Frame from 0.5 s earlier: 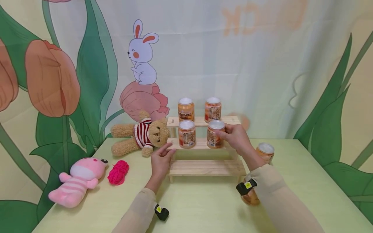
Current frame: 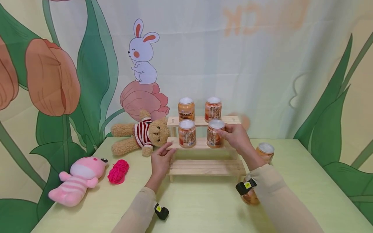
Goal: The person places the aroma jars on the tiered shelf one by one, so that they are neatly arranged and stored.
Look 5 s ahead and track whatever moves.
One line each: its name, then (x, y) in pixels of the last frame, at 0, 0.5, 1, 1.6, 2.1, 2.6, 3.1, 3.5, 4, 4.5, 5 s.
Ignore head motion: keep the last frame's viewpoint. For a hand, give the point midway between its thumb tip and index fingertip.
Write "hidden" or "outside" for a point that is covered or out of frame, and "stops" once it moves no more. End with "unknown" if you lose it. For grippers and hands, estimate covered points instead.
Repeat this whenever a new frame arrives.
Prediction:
orange aroma jar with white lid: (251, 195) (251, 195) (251, 195) (251, 195) (250, 188) (230, 165) (209, 158) (197, 157) (191, 159) stops
right hand: (216, 126) (220, 127) (238, 143) (248, 176) (245, 178) (227, 157) (206, 149) (194, 148) (188, 150) (187, 149) (199, 147)

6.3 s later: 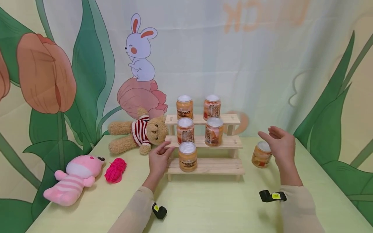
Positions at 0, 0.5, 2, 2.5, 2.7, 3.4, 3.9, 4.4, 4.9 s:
orange aroma jar with white lid: (262, 155) (261, 155) (261, 153) (264, 142) (263, 140) (235, 150) (220, 157) (218, 158) (215, 157)
right hand: (260, 127) (260, 137) (257, 142) (261, 133) (261, 132) (232, 141) (216, 148) (213, 150) (211, 148)

